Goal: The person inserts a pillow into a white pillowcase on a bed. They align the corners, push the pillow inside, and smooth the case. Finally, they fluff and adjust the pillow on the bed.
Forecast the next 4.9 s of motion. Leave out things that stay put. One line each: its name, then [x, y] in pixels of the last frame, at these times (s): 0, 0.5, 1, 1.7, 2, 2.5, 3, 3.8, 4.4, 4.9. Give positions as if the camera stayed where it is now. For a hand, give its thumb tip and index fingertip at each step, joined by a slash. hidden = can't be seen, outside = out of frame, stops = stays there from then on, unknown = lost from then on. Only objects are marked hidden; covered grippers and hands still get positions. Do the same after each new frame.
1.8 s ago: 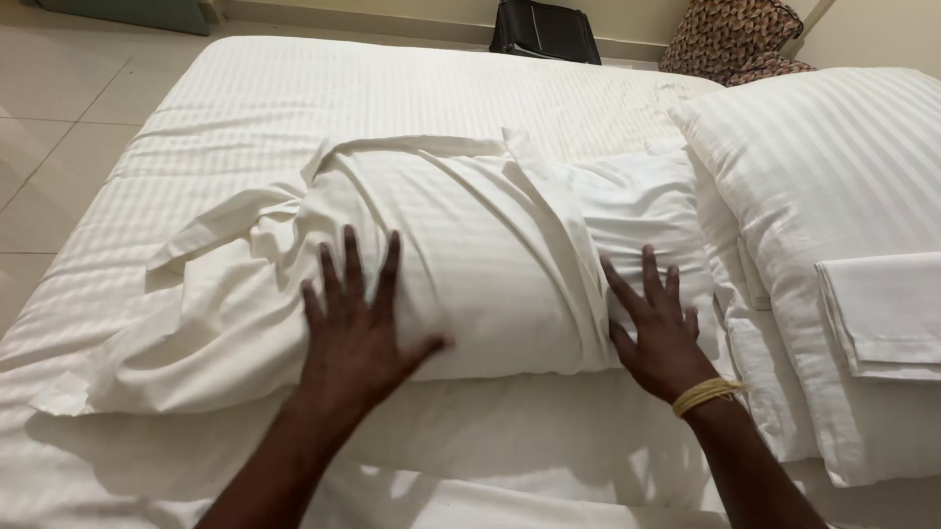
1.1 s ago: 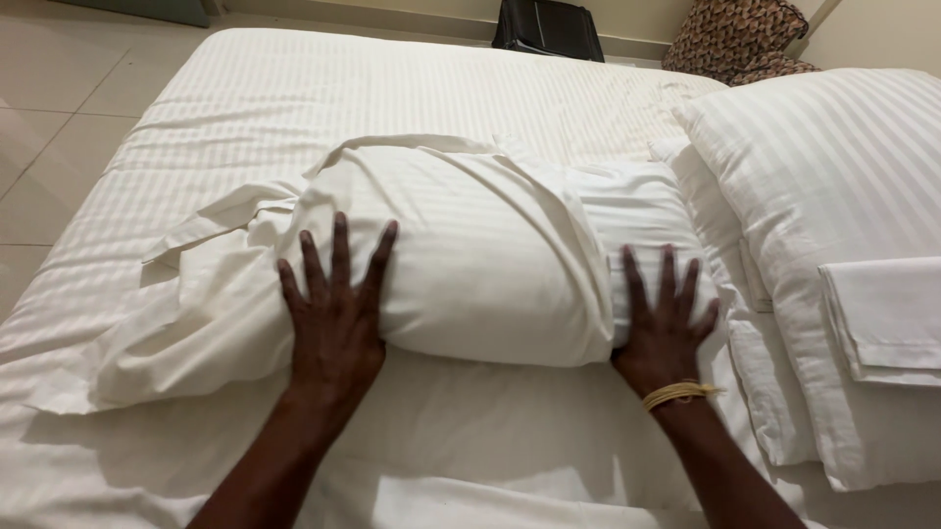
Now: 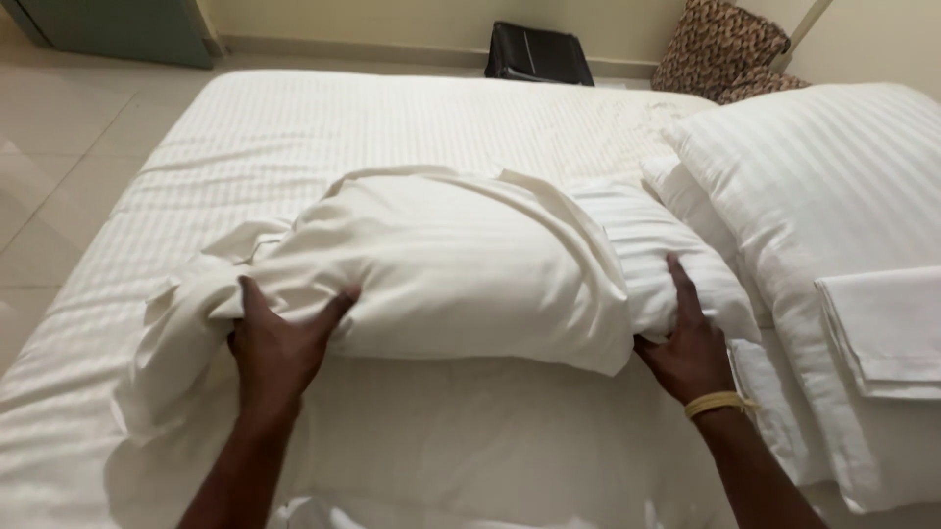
white striped pillow: [559, 270] [556, 269] [556, 267] [553, 279] [556, 276] [550, 273] [548, 257] [548, 259] [544, 258] [539, 258]
white pillowcase: [397, 276] [392, 276] [382, 287] [387, 290] [387, 287] [395, 282] [393, 266] [383, 271] [382, 271] [384, 262]
left hand: [355, 293]/[243, 279] [296, 324]/[280, 346] [264, 361]/[250, 369] [428, 406]/[419, 289] [362, 350]/[404, 272] [351, 354]/[335, 255] [325, 321]/[275, 237] [330, 327]/[265, 255] [274, 329]/[236, 273] [287, 332]/[208, 306]
right hand: [626, 339]/[675, 253] [633, 331]/[675, 273] [652, 332]/[679, 266] [602, 366]/[642, 280] [598, 352]/[641, 268] [608, 347]/[642, 270] [620, 335]/[682, 255] [625, 338]/[688, 256] [638, 325]/[639, 268] [619, 338]/[638, 258]

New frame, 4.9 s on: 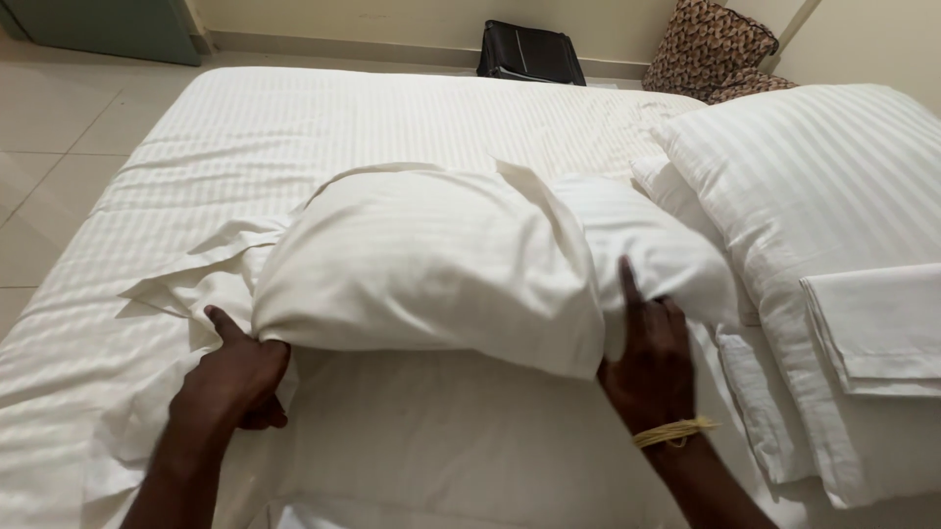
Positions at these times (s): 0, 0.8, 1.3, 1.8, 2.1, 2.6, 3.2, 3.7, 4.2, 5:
white striped pillow: [529, 264] [517, 267] [558, 278] [542, 316] [553, 314] [527, 353] [485, 387] [488, 386] [492, 394] [481, 386]
white pillowcase: [375, 272] [368, 227] [448, 131] [454, 194] [464, 211] [455, 212] [458, 261] [453, 262] stops
left hand: [277, 346]/[197, 321] [287, 171]/[222, 125] outside [466, 207]/[425, 174] [442, 322]/[385, 311] [410, 294]/[358, 238] [343, 343]/[365, 349] [368, 342]/[389, 342] [347, 330]/[372, 333] [349, 306]/[302, 313]
right hand: [611, 343]/[627, 262] [587, 285]/[537, 235] [609, 216]/[617, 216] [594, 260]/[622, 284] [623, 245]/[651, 187] [632, 270]/[626, 289] [602, 379]/[669, 325] [368, 440]/[400, 355] [379, 460]/[396, 365] [450, 480]/[435, 422]

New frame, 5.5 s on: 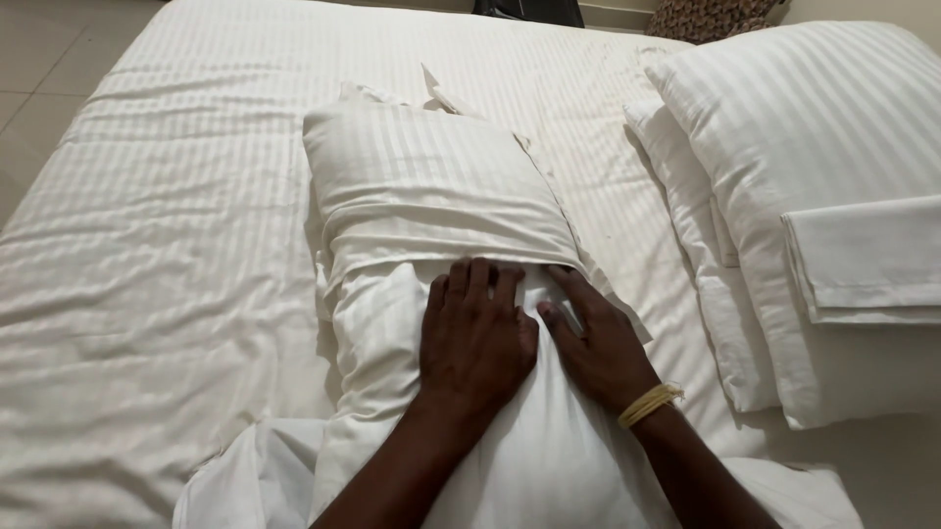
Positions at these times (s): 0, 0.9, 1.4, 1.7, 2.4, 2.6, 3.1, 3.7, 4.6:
white striped pillow: [470, 316] [463, 296] [464, 298] [459, 291] [461, 289] [479, 297] [460, 305] [457, 297] [460, 293]
white pillowcase: [434, 187] [444, 171] [448, 178] [446, 174] [450, 178] [451, 178] [433, 183] [431, 173] [435, 167]
left hand: [527, 316]/[514, 276] [607, 269]/[578, 248] [608, 292]/[591, 261] [629, 307]/[604, 276] [618, 268]/[562, 258] [517, 256]/[466, 241] [434, 266]/[369, 287] [419, 245]/[375, 264] [410, 253]/[357, 226]
right hand: [544, 306]/[553, 267] [557, 334]/[570, 329] [563, 363]/[581, 362] [559, 375]/[576, 373] [534, 328]/[583, 292] [523, 308]/[579, 250] [523, 307]/[567, 252] [508, 308]/[559, 245] [519, 294]/[579, 239]

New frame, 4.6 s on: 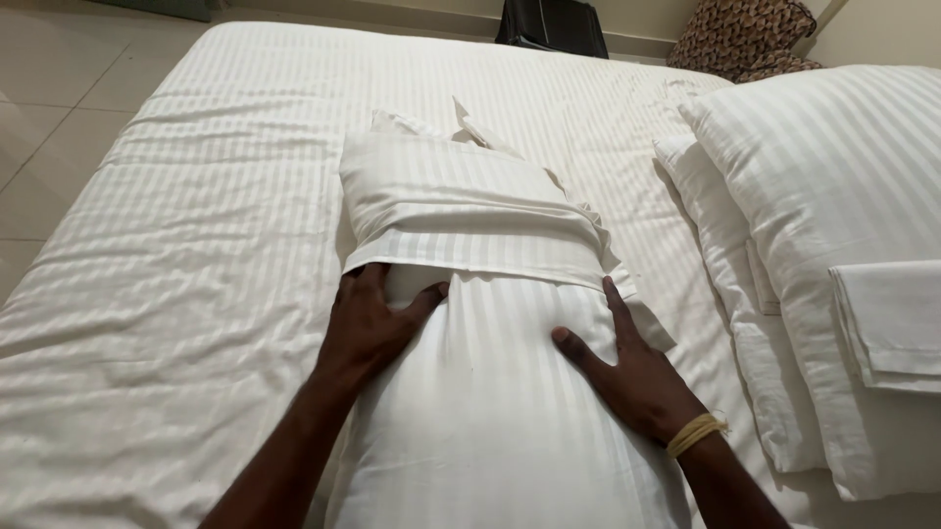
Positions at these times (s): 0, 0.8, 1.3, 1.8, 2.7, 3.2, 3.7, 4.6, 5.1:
white striped pillow: [493, 335] [480, 365] [498, 368] [479, 365] [480, 353] [493, 360] [498, 363] [479, 346] [476, 369]
white pillowcase: [470, 203] [465, 220] [468, 227] [481, 232] [487, 228] [487, 229] [478, 228] [463, 214] [453, 235]
left hand: [442, 292]/[385, 259] [411, 258]/[393, 274] [491, 320]/[425, 290] [609, 319]/[585, 279] [607, 322]/[588, 322] [601, 307]/[562, 287] [550, 316]/[516, 297] [455, 374]/[437, 356] [438, 382]/[421, 366]
right hand: [558, 340]/[618, 279] [554, 363]/[575, 328] [570, 364]/[603, 334] [578, 407]/[633, 328] [600, 394]/[674, 295] [579, 395]/[645, 305] [538, 413]/[510, 356] [514, 303]/[574, 292] [519, 347]/[566, 329]

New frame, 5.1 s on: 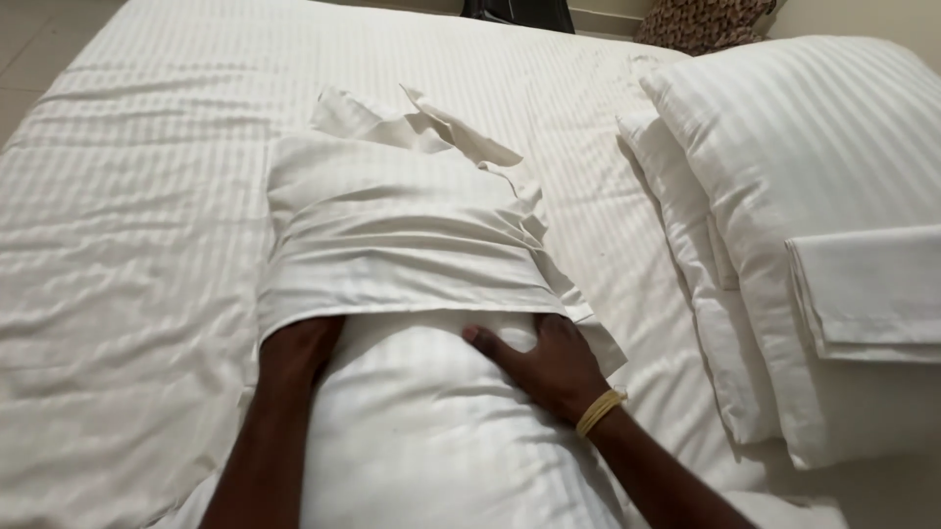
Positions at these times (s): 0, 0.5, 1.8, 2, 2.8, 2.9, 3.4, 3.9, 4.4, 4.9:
white striped pillow: [434, 360] [444, 353] [440, 377] [442, 373] [539, 355] [554, 351] [613, 350] [627, 356] [630, 352] [637, 339]
white pillowcase: [407, 217] [419, 200] [418, 205] [425, 200] [359, 188] [346, 188] [403, 252] [423, 266] [332, 275] [368, 276]
left hand: [396, 372]/[380, 355] [369, 362]/[356, 352] [376, 315]/[364, 312] [378, 312]/[366, 310] [397, 252]/[380, 268] [424, 287]/[413, 297] [365, 317]/[338, 318] [315, 267]/[328, 268] outside [293, 212]/[213, 188]
right hand: [473, 339]/[526, 317] [478, 290]/[504, 255] [553, 297]/[542, 308] [569, 295]/[559, 316] [508, 140]/[523, 105] [488, 122]/[506, 107] [487, 222]/[500, 211] [523, 224]/[534, 228] [516, 231]/[527, 212] [522, 221]/[534, 199]

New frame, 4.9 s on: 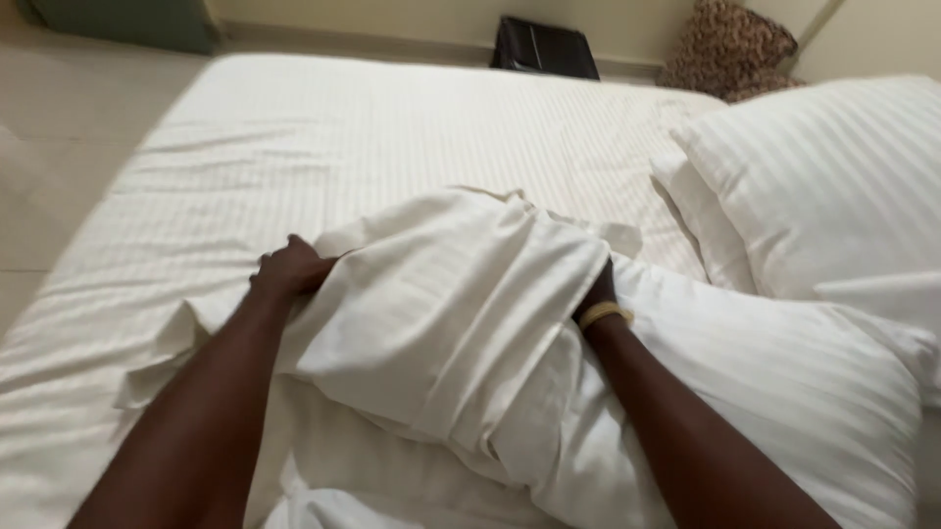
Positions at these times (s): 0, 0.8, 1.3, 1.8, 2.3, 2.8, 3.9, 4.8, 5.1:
white striped pillow: [676, 375] [634, 357] [619, 358] [610, 376] [608, 370] [604, 368] [600, 369] [581, 339] [580, 338]
white pillowcase: [419, 316] [334, 260] [330, 284] [327, 299] [327, 298] [321, 296] [315, 294] [301, 291] [301, 289]
left hand: [357, 259]/[288, 240] [190, 157]/[156, 143] [336, 329]/[254, 348] [321, 333]/[283, 344] [284, 331]/[287, 340] [209, 299]/[239, 311] [460, 322]/[421, 268] [415, 217]/[395, 217] [398, 200]/[372, 204]
right hand: [557, 263]/[568, 242] [523, 220]/[526, 220] [483, 363]/[476, 306] [457, 474]/[452, 363] [512, 428]/[442, 410] [525, 413]/[454, 390] [492, 272]/[506, 230] [482, 286]/[502, 240] [482, 287]/[503, 240]

